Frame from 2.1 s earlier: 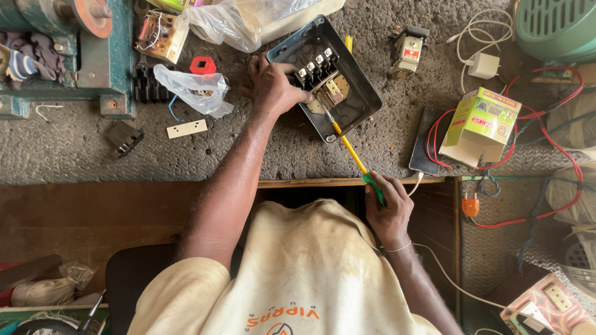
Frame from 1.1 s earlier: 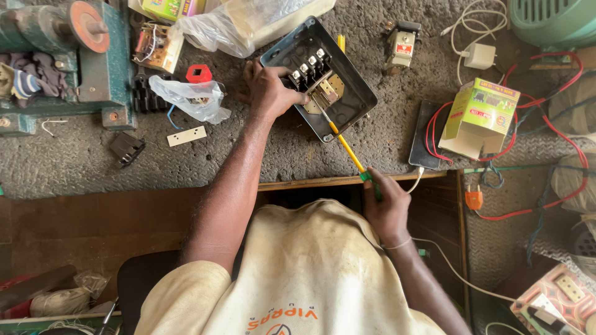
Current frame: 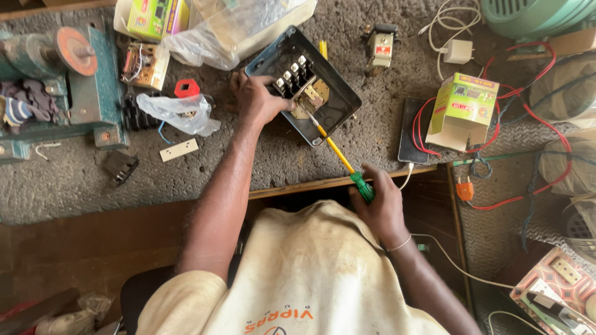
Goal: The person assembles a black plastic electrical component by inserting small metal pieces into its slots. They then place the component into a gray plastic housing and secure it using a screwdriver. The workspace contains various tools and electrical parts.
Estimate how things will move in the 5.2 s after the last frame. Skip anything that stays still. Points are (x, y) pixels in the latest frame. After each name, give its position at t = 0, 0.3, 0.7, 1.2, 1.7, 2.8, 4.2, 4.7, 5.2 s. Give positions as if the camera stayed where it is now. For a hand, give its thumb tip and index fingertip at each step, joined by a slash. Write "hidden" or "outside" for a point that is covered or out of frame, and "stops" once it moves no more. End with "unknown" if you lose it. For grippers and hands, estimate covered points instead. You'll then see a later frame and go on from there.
right hand: (356, 188)/(363, 167) (360, 185)/(367, 164) (364, 187)/(372, 169) (357, 190)/(365, 170) (356, 186)/(362, 167) (356, 194)/(369, 175) (360, 187)/(366, 176) (366, 175)/(358, 175) (359, 182)/(351, 185)

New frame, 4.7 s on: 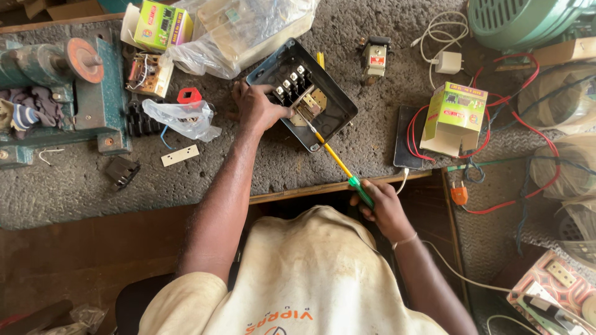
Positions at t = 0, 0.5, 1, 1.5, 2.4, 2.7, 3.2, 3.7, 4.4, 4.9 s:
gray switch housing with black terminal block: (302, 94) (300, 99) (300, 103) (315, 110) hidden hidden (303, 112) (322, 120) (314, 116) (326, 108)
long yellow screwdriver with green handle: (338, 161) (335, 166) (434, 232) (407, 105) hidden hidden (392, 97) (412, 92) (432, 108) (405, 99)
left hand: (287, 118)/(276, 98) (290, 121)/(276, 95) (288, 123)/(274, 96) (312, 140)/(279, 102) (324, 170)/(331, 159) (319, 166)/(326, 154) (299, 159)/(271, 143) (316, 141)/(290, 117) (308, 133)/(289, 109) (321, 114)/(309, 92)
right hand: (360, 182)/(352, 183) (353, 189)/(346, 193) (455, 257)/(450, 247) (396, 146)/(405, 128) (391, 117)/(398, 102) (386, 125)/(391, 112) (387, 133)/(394, 120) (406, 139)/(408, 123) (407, 162)/(427, 134) (385, 158)/(394, 132)

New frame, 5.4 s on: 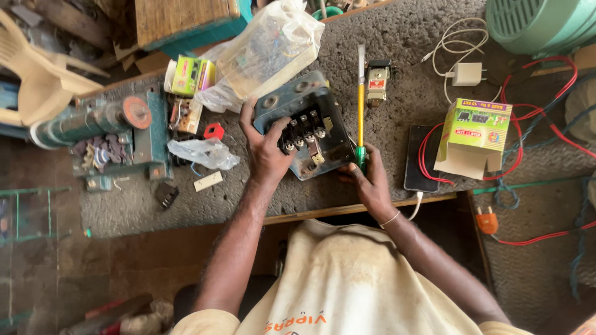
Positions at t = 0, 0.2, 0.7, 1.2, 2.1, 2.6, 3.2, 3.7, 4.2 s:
gray switch housing with black terminal block: (305, 126) (300, 122) (305, 110) (305, 112) (305, 111) (302, 121) (304, 118) stops
long yellow screwdriver with green handle: (360, 116) (373, 124) (334, 223) (331, 224) (331, 223) (320, 208) (314, 200) stops
left hand: (296, 142)/(287, 121) (292, 136)/(281, 113) (291, 121)/(283, 100) (296, 124)/(284, 101) (291, 124)/(280, 102) (287, 131)/(275, 110) (283, 130)/(271, 106) stops
right hand: (351, 165)/(360, 144) (362, 173)/(373, 152) (340, 253)/(346, 243) (333, 254)/(340, 245) (334, 252)/(339, 244) (325, 238)/(332, 228) (319, 235)/(328, 226) (320, 232)/(328, 222) (320, 230)/(329, 221)

